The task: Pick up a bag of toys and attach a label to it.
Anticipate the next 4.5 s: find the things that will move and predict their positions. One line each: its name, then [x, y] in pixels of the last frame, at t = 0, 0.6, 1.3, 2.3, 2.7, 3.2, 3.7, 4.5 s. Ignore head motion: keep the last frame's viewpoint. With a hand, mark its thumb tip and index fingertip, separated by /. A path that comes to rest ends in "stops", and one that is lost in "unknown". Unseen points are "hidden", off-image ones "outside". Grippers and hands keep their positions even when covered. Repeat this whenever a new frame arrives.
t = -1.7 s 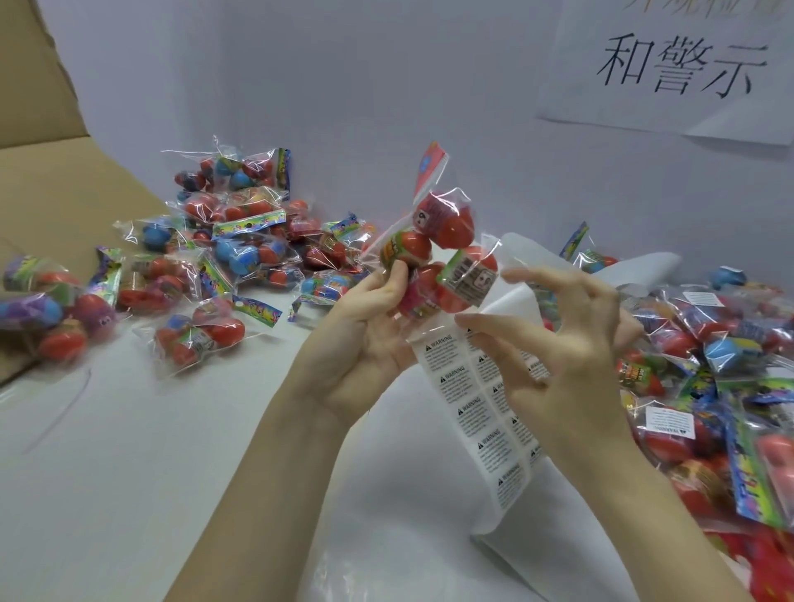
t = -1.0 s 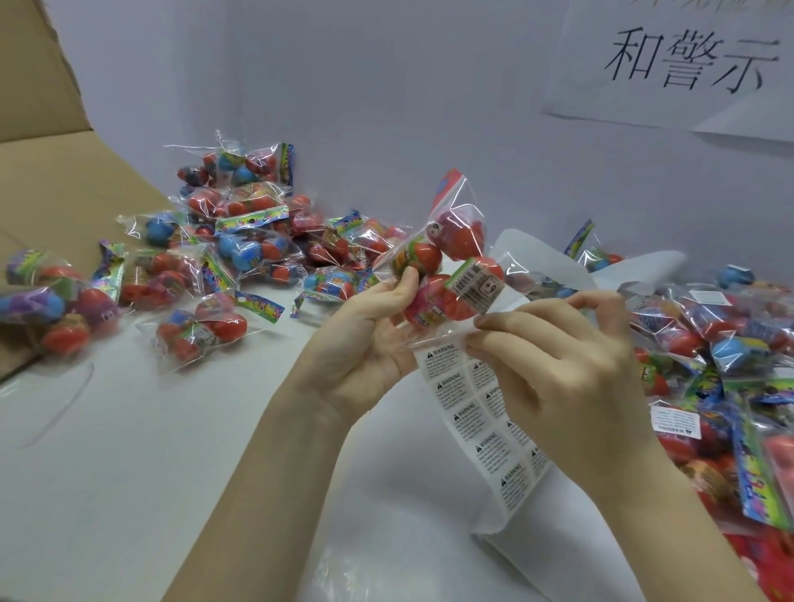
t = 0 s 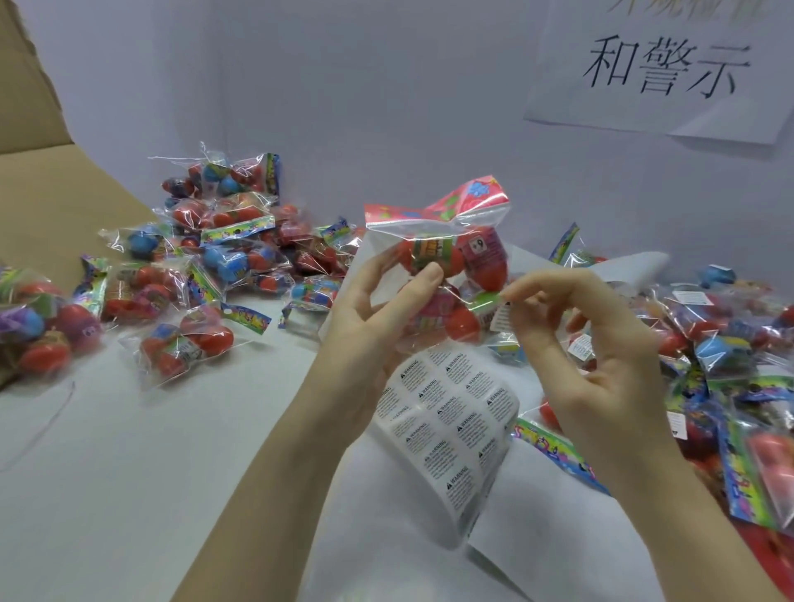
toy egg bag with red header: [444, 267] [446, 274] [460, 275] [442, 277] [452, 284] [439, 285] [440, 299] [453, 286]
white warning label: [502, 318] [495, 322] [485, 335] hidden hidden hidden hidden hidden
left hand: [442, 281]/[432, 237] [448, 287]/[434, 240] [454, 314]/[439, 268] [476, 329]/[456, 274] [475, 338]/[467, 286] [459, 326]/[452, 293] [464, 327]/[455, 310] [466, 336]/[464, 288]
right hand: [505, 307]/[504, 297] [472, 319]/[488, 269] [493, 311]/[463, 305] [492, 315]/[498, 278] [512, 315]/[483, 312] [509, 309]/[499, 296] [520, 302]/[528, 292] [532, 323]/[500, 300]

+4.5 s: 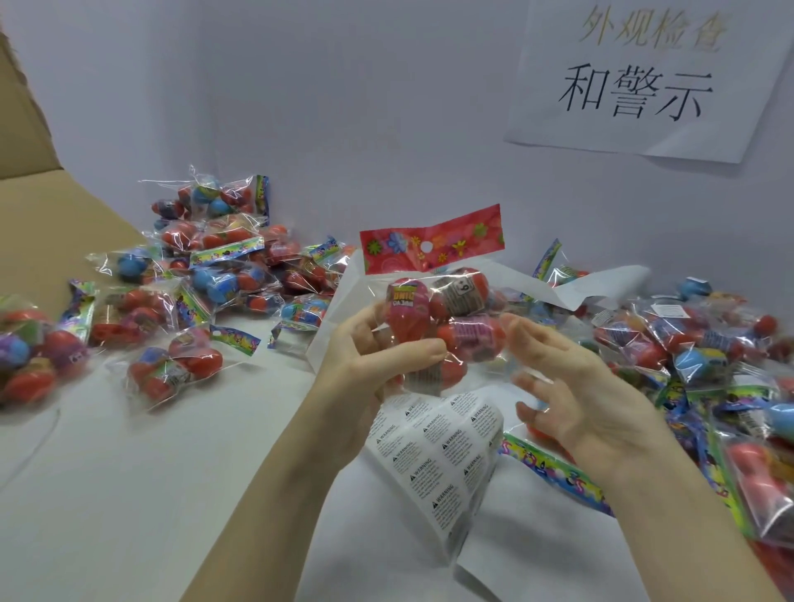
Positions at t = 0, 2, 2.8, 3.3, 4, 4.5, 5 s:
toy egg bag with red header: [437, 308] [457, 320] hidden hidden [788, 430] stops
bag of red toy eggs with blue-green header: [179, 366] [179, 366] [189, 356] [401, 271] [506, 355] [486, 360] [469, 317]
left hand: [449, 357]/[447, 309] [451, 348]/[451, 306] [204, 357]/[178, 334] [392, 247]/[439, 275] [513, 349]/[500, 349] [489, 326]/[494, 334] [481, 329]/[460, 298]
right hand: [511, 343]/[483, 319] [501, 338]/[456, 339] [461, 361]/[476, 334] [522, 319]/[462, 294] [522, 326]/[510, 314] [507, 320]/[491, 315] [461, 398]/[457, 336]

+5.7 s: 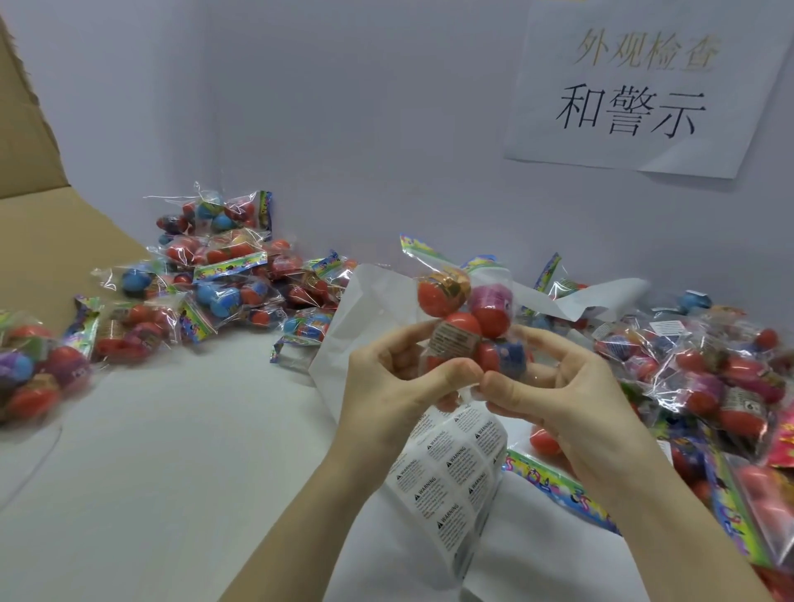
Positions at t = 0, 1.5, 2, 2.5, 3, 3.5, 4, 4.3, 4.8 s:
bag of red toy eggs with blue-green header: [465, 323] [358, 270] [321, 267] [351, 286] [385, 305] [387, 310] [386, 309] [383, 310] [335, 296]
sheet of warning labels: [447, 469] [447, 469] [448, 405] [449, 415] [453, 447] [451, 445] [448, 442] [445, 440] [429, 428]
left hand: [483, 377]/[475, 331] [403, 310]/[398, 316] [342, 284]/[359, 291] [358, 291]/[386, 292] [380, 300]/[409, 291] [384, 306]/[412, 298] [386, 303]/[410, 293] [384, 300]/[412, 289] [373, 297]/[396, 299]
right hand: [488, 398]/[477, 323] [520, 316]/[497, 324] [486, 359]/[496, 321] [457, 349]/[461, 317] [447, 364]/[443, 355] [451, 363]/[452, 359] [452, 363]/[450, 361] [442, 369]/[441, 361] [438, 381]/[457, 364]

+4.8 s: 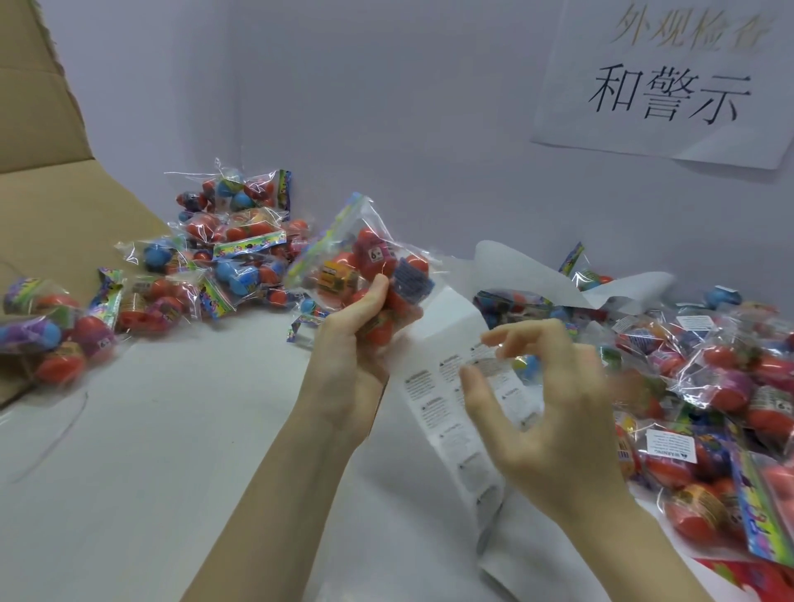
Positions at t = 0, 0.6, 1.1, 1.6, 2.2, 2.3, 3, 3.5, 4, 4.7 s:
bag of red toy eggs with blue-green header: [366, 271] [458, 288] [440, 273] [457, 291] [454, 284] [453, 283] [456, 282] [457, 295] [477, 312] outside
bag of blue and red toy eggs: [310, 320] [310, 320] [310, 320] [310, 320] [310, 320] [310, 320] [310, 320] [310, 320] [310, 320] [327, 309]
sheet of warning labels: [453, 410] [464, 444] stops
white warning label: [488, 360] [571, 301] [584, 316] [520, 345] [514, 335] [512, 333] [508, 338] [503, 347] [517, 363] hidden
left hand: [398, 277]/[421, 280] [482, 335]/[481, 327] [483, 326]/[468, 307] [489, 352]/[485, 323] [504, 345]/[495, 316] [503, 343]/[493, 318] [509, 349]/[490, 324] [493, 349]/[483, 329] [506, 354]/[491, 341] [325, 308]/[319, 349]
right hand: [464, 364]/[481, 348] [495, 362]/[569, 294] [600, 288]/[593, 300] [536, 339]/[531, 334] [492, 336]/[516, 328] [501, 329]/[536, 300] [534, 319]/[488, 325] [511, 326]/[502, 331] [514, 336]/[487, 342] [518, 320]/[525, 306]

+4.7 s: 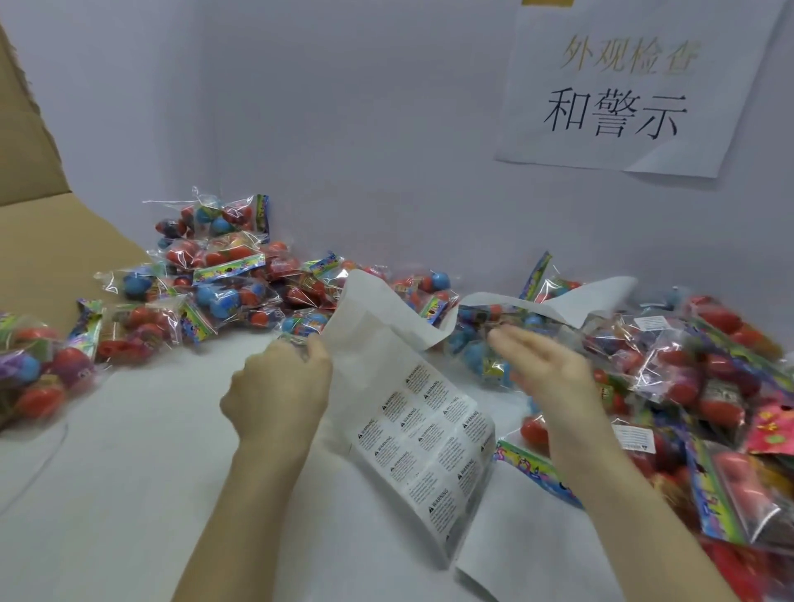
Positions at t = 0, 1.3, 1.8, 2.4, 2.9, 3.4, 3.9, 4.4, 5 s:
bag of blue and red toy eggs: [304, 328] [350, 201] [487, 328] [470, 361] [474, 345] [425, 293] [418, 309] [425, 314] [465, 287]
left hand: [303, 327]/[300, 366] [318, 215]/[336, 228] [419, 265]/[458, 293] [484, 364]/[481, 376] [466, 362]/[469, 356] [490, 327]/[475, 307] [443, 327]/[437, 297] [453, 342]/[456, 310] [430, 324]/[424, 305]
right hand: [483, 328]/[493, 315] [463, 331]/[457, 324] [506, 344]/[489, 321] [485, 338]/[459, 331] [472, 354]/[465, 313] [430, 371]/[458, 307] [489, 324]/[489, 299] [481, 339]/[480, 323] [525, 316]/[505, 305]

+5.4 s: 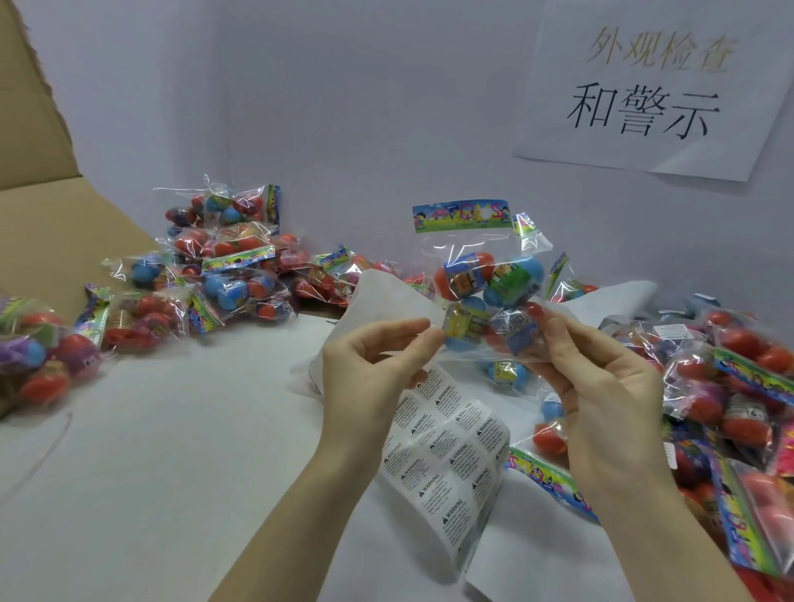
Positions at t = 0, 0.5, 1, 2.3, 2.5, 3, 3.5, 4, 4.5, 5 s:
bag of blue and red toy eggs: [486, 285] [493, 294] [447, 307] [363, 290] [366, 291] [381, 297] [379, 295] [351, 280] [429, 306] [439, 306]
sheet of warning labels: [444, 449] [444, 449] [444, 449] [451, 419] [450, 423] [459, 429] [459, 427] [449, 449] stops
white warning label: hidden hidden hidden [483, 361] [483, 361] [493, 371] [490, 370] [545, 318] [496, 346] [491, 345]
left hand: [444, 328]/[439, 320] [419, 314]/[429, 311] [461, 325]/[475, 322] [385, 296]/[404, 300] [385, 297]/[406, 296] [403, 308]/[422, 307] [403, 305]/[408, 301] [388, 302]/[382, 305] [469, 335]/[472, 332] [476, 341]/[473, 337]
right hand: [550, 322]/[535, 304] [551, 320]/[542, 306] [502, 330]/[534, 287] [501, 355]/[490, 321] [497, 362]/[486, 331] [488, 368]/[493, 351] [488, 362]/[488, 363] [525, 322]/[562, 316] [483, 347]/[508, 330] [475, 351]/[495, 333]

